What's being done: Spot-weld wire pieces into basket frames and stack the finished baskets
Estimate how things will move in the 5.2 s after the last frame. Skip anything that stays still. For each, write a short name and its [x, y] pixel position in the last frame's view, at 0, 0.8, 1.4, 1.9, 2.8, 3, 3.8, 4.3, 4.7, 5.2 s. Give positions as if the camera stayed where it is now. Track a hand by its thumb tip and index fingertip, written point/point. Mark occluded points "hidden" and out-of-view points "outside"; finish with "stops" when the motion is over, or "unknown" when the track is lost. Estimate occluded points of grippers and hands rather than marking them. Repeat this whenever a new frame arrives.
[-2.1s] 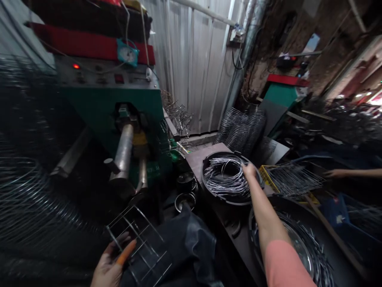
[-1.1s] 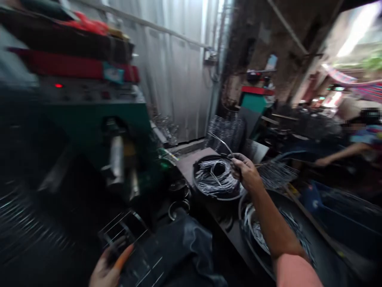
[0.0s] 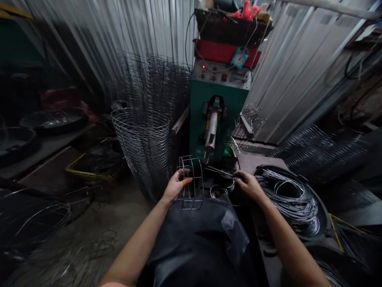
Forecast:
round wire basket frame: [190, 183] [193, 178] [194, 177] [195, 177] [195, 175] [195, 175] [195, 171] stops
U-shaped wire handle: [227, 177] [221, 173] [219, 172] [219, 171] [222, 171] [228, 173] [223, 171] [217, 168] [219, 166] [218, 164]
left hand: [192, 178]/[189, 171] [195, 170]/[192, 166] [196, 168]/[194, 165] [197, 166]/[194, 163] [196, 166]/[193, 163] [196, 166]/[193, 164] [196, 164]/[193, 164] stops
right hand: [235, 178]/[232, 177] [225, 170]/[226, 171] [223, 168]/[222, 169] [223, 166]/[221, 167] [230, 167]/[229, 167] [245, 172]/[244, 171] [230, 173]/[230, 174] [219, 167]/[218, 168] stops

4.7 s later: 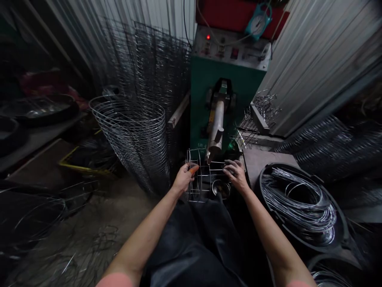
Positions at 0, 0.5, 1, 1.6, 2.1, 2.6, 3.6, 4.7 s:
round wire basket frame: [199, 175] [198, 173] [196, 173] [176, 200] [199, 228] [198, 213] [184, 217] [200, 191]
U-shaped wire handle: [224, 167] [224, 165] [222, 166] [235, 182] [259, 177] [240, 197] [231, 196] [225, 178]
left hand: [200, 166]/[197, 167] [200, 164]/[196, 164] [201, 159]/[196, 160] [162, 195]/[161, 193] [177, 209]/[192, 211] [201, 232]/[190, 205] [181, 223]/[178, 210] [202, 181]/[195, 177]
right hand: [224, 169]/[223, 170] [223, 167]/[222, 169] [223, 164]/[222, 166] [247, 202]/[250, 185] [230, 252]/[222, 245] [212, 233]/[206, 229] [233, 191]/[233, 191] [224, 171]/[223, 172]

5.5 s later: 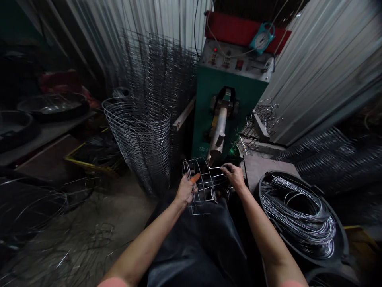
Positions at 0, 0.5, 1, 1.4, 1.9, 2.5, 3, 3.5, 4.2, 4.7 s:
round wire basket frame: [199, 186] [200, 185] [198, 183] [199, 180] [198, 177] [199, 176] [195, 184] [180, 221] [176, 226] [179, 220]
U-shaped wire handle: [222, 174] [224, 173] [223, 172] [223, 168] [221, 164] [222, 165] [224, 172] [225, 181] [222, 183] [232, 185]
left hand: [201, 174]/[193, 172] [203, 171]/[195, 171] [201, 172]/[194, 169] [200, 170]/[193, 167] [199, 166]/[192, 164] [200, 164]/[193, 164] [193, 176]/[190, 173] [171, 193]/[174, 195] [169, 200]/[167, 206] [160, 202]/[169, 195]
right hand: [221, 167]/[221, 168] [223, 165]/[223, 167] [219, 174]/[222, 173] [216, 171]/[219, 172] [215, 166]/[218, 167] [214, 165]/[218, 166] [214, 177]/[216, 177] [232, 187]/[231, 183] [229, 187]/[230, 183] [249, 195]/[248, 194]

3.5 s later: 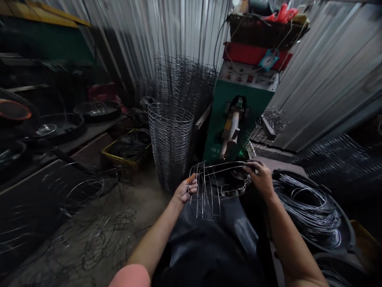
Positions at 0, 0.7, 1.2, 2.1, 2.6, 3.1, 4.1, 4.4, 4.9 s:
round wire basket frame: [204, 192] [201, 196] [203, 191] [222, 205] [215, 229] [215, 228] [221, 228] [221, 225] [219, 222]
U-shaped wire handle: [239, 164] [236, 167] [245, 168] [238, 151] [227, 158] [224, 161] stops
left hand: [196, 174]/[198, 176] [194, 178]/[193, 183] [188, 180]/[193, 176] [221, 156]/[220, 152] [215, 155]/[214, 158] [216, 162]/[216, 162] stops
right hand: [245, 167]/[244, 166] [242, 169]/[242, 168] [258, 173]/[257, 175] [251, 165]/[252, 156] [240, 167]/[236, 166] [236, 169]/[233, 167] [233, 167]/[226, 161] [233, 165]/[227, 161] [231, 164]/[227, 162]

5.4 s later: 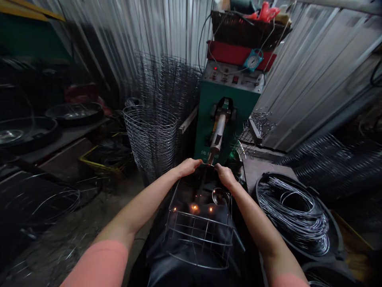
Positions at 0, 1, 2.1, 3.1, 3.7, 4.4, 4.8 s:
round wire basket frame: [199, 238] [201, 229] hidden hidden [181, 214] [186, 203] [188, 196]
U-shaped wire handle: [208, 165] [209, 164] hidden hidden [210, 180] [210, 173] [210, 168]
right hand: [216, 168]/[214, 169] [221, 171]/[221, 175] outside outside/[308, 284] [214, 184]/[213, 191] [212, 175]/[211, 181] [213, 171]/[212, 176]

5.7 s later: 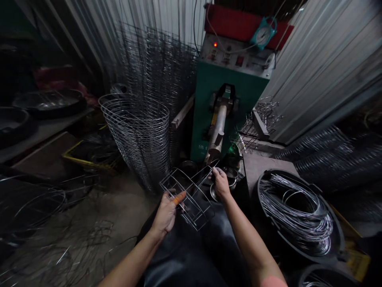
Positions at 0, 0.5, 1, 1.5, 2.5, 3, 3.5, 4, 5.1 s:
round wire basket frame: [186, 199] [185, 195] [183, 197] [183, 196] [187, 224] [186, 223] [184, 223] [183, 223] [177, 215]
U-shaped wire handle: [210, 167] [210, 167] [206, 167] [206, 166] [225, 192] [224, 192] [223, 192] [222, 192] [213, 181]
left hand: [185, 193]/[175, 191] [185, 194]/[175, 190] [182, 190]/[173, 187] [179, 187]/[172, 184] [164, 254]/[179, 257] unknown
right hand: [213, 167]/[211, 172] [210, 203]/[206, 205] [207, 199]/[203, 204] [205, 198]/[204, 205] [213, 212]/[209, 218] outside outside [232, 239]/[229, 238] [216, 184]/[215, 190]

